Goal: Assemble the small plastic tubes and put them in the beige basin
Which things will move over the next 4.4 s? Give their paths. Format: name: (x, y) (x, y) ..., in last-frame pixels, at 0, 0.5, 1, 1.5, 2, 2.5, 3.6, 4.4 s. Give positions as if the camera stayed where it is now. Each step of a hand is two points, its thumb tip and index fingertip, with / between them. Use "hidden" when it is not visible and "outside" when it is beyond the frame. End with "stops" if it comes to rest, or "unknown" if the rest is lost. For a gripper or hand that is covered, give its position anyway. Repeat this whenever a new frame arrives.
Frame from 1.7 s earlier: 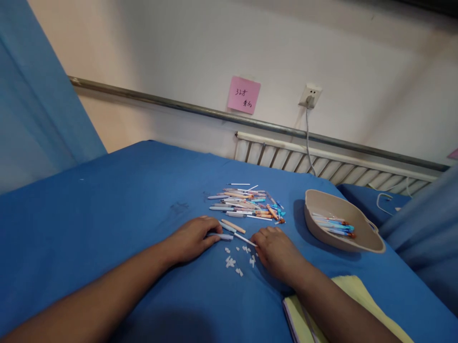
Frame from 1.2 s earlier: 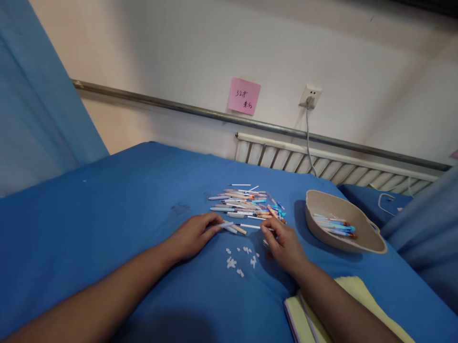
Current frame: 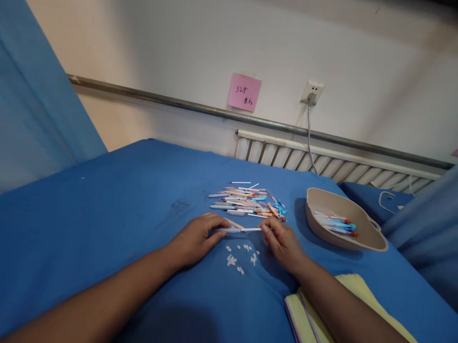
lavender pen barrel: (229, 230) (239, 247) (240, 243) (235, 234) (230, 226) (231, 227) (231, 229) (231, 225)
white pen refill: (253, 230) (253, 235) (253, 241) (250, 232) hidden hidden hidden (257, 213)
left hand: (228, 233)/(234, 232) (242, 247)/(244, 250) (239, 244)/(241, 245) (235, 235)/(237, 236) (231, 228)/(233, 227) (232, 229)/(233, 230) (233, 229)/(235, 231) (230, 226)/(233, 226)
right hand: (264, 229)/(260, 234) (251, 245)/(245, 237) (252, 242)/(247, 232) (261, 226)/(258, 230) (278, 217)/(273, 216) (277, 218)/(271, 214) (276, 214)/(271, 215) (269, 216)/(265, 217)

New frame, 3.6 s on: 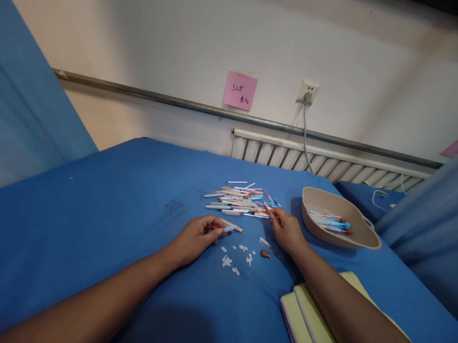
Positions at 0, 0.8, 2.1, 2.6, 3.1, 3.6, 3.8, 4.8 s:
lavender pen barrel: (226, 230) (226, 226) (213, 225) (215, 227) (215, 224) (219, 228) (219, 229) (222, 235)
white pen refill: hidden (253, 213) (241, 231) (241, 235) (248, 229) (247, 229) (247, 230) (242, 235)
right hand: (272, 214)/(267, 215) (265, 216)/(261, 217) (253, 232)/(249, 233) (247, 237)/(244, 239) (255, 230)/(252, 233) (255, 230)/(252, 233) (255, 231)/(252, 233) (255, 236)/(247, 234)

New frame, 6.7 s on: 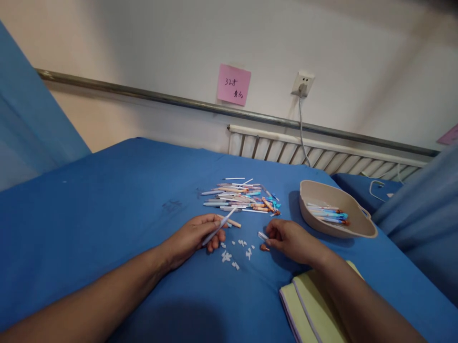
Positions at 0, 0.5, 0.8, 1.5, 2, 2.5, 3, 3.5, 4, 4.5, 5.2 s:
lavender pen barrel: (212, 235) (212, 236) (212, 235) (214, 234) (220, 229) (222, 232) (226, 235) (225, 238) (220, 237) (225, 233) (220, 235)
white pen refill: (228, 216) (229, 217) (230, 215) (231, 215) (233, 219) (236, 223) (237, 230) hidden hidden hidden hidden
peach pen grip with brown tip: hidden hidden hidden (258, 206) (257, 209) (255, 220) (250, 227) (246, 233) stops
left hand: (224, 222)/(227, 230) (225, 222)/(227, 230) (225, 222)/(228, 229) (226, 221)/(229, 228) (228, 226)/(230, 230) (229, 231)/(229, 232) (229, 236)/(231, 237) (231, 240)/(234, 243) (231, 241)/(234, 232) (228, 228)/(229, 230) (231, 238)/(235, 231)
right hand: (269, 241)/(269, 238) (262, 239)/(263, 238) (268, 217)/(266, 216) (267, 214)/(263, 211) (265, 215)/(262, 215) (261, 223)/(255, 222) (259, 229)/(252, 229) (255, 235)/(249, 235) stops

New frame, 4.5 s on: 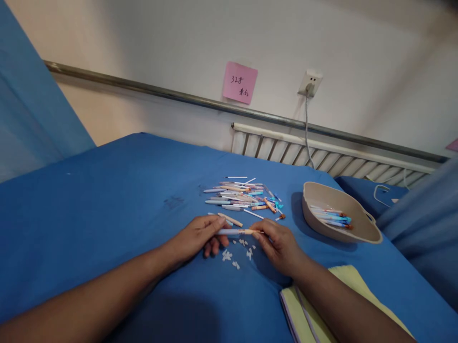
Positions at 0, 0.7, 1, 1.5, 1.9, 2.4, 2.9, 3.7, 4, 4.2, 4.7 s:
peach pen grip with brown tip: (248, 232) (246, 233) (248, 236) (238, 212) (241, 212) (241, 213) stops
left hand: (231, 227)/(231, 228) (233, 237)/(237, 230) (235, 245)/(233, 247) (232, 232)/(231, 231) stops
right hand: (256, 236)/(248, 234) (256, 237)/(249, 235) (254, 240)/(251, 227) (268, 216)/(266, 215) (283, 202)/(282, 202) (276, 207)/(275, 206) (271, 211)/(269, 209) (283, 204)/(280, 198) (279, 210)/(277, 202) (279, 210)/(277, 205) (281, 214)/(282, 211)

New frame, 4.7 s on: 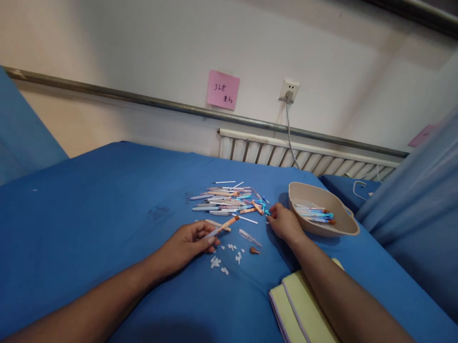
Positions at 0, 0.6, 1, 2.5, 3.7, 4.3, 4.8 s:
lavender pen barrel: (212, 233) (212, 234) (213, 234) (215, 239) (215, 242) stops
peach pen grip with brown tip: (230, 221) (231, 222) (231, 222) (234, 228) (233, 231) (237, 237) (236, 233)
clear pen cap with turquoise top: hidden (265, 211) (266, 209) (254, 215) (246, 223) (248, 225) (250, 227)
left hand: (219, 239)/(220, 236) (219, 239)/(219, 237) (219, 238)/(219, 238) (222, 242)/(221, 243) (222, 244)/(223, 247) (222, 249)/(224, 250) (221, 245)/(226, 244)
right hand: (269, 217)/(270, 214) (270, 217)/(269, 214) (267, 212)/(266, 203) (254, 217)/(255, 209) (253, 224)/(247, 216) (251, 226)/(254, 240) (256, 223)/(249, 226)

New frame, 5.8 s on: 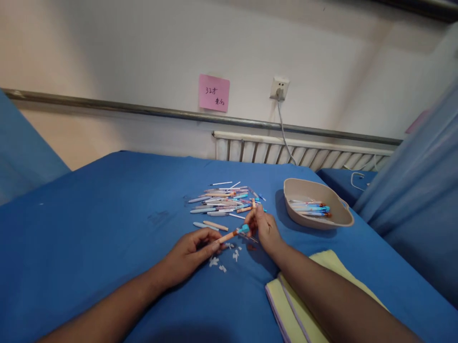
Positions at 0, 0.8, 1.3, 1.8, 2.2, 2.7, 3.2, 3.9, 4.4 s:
lavender pen barrel: (216, 243) (312, 182) (306, 193) hidden hidden hidden hidden hidden hidden
peach pen grip with brown tip: (230, 235) (330, 178) (316, 193) (315, 202) stops
clear pen cap with turquoise top: (243, 230) (346, 175) (325, 193) (324, 203) stops
left hand: (222, 244)/(226, 244) (321, 182)/(319, 182) (308, 195)/(305, 191) (309, 194)/(307, 191) (245, 194)/(243, 193) (201, 216)/(204, 213) (198, 220)/(202, 217) (205, 231)/(208, 225) (206, 233)/(206, 231)
right hand: (258, 207)/(245, 226) (237, 224)/(229, 219) unknown

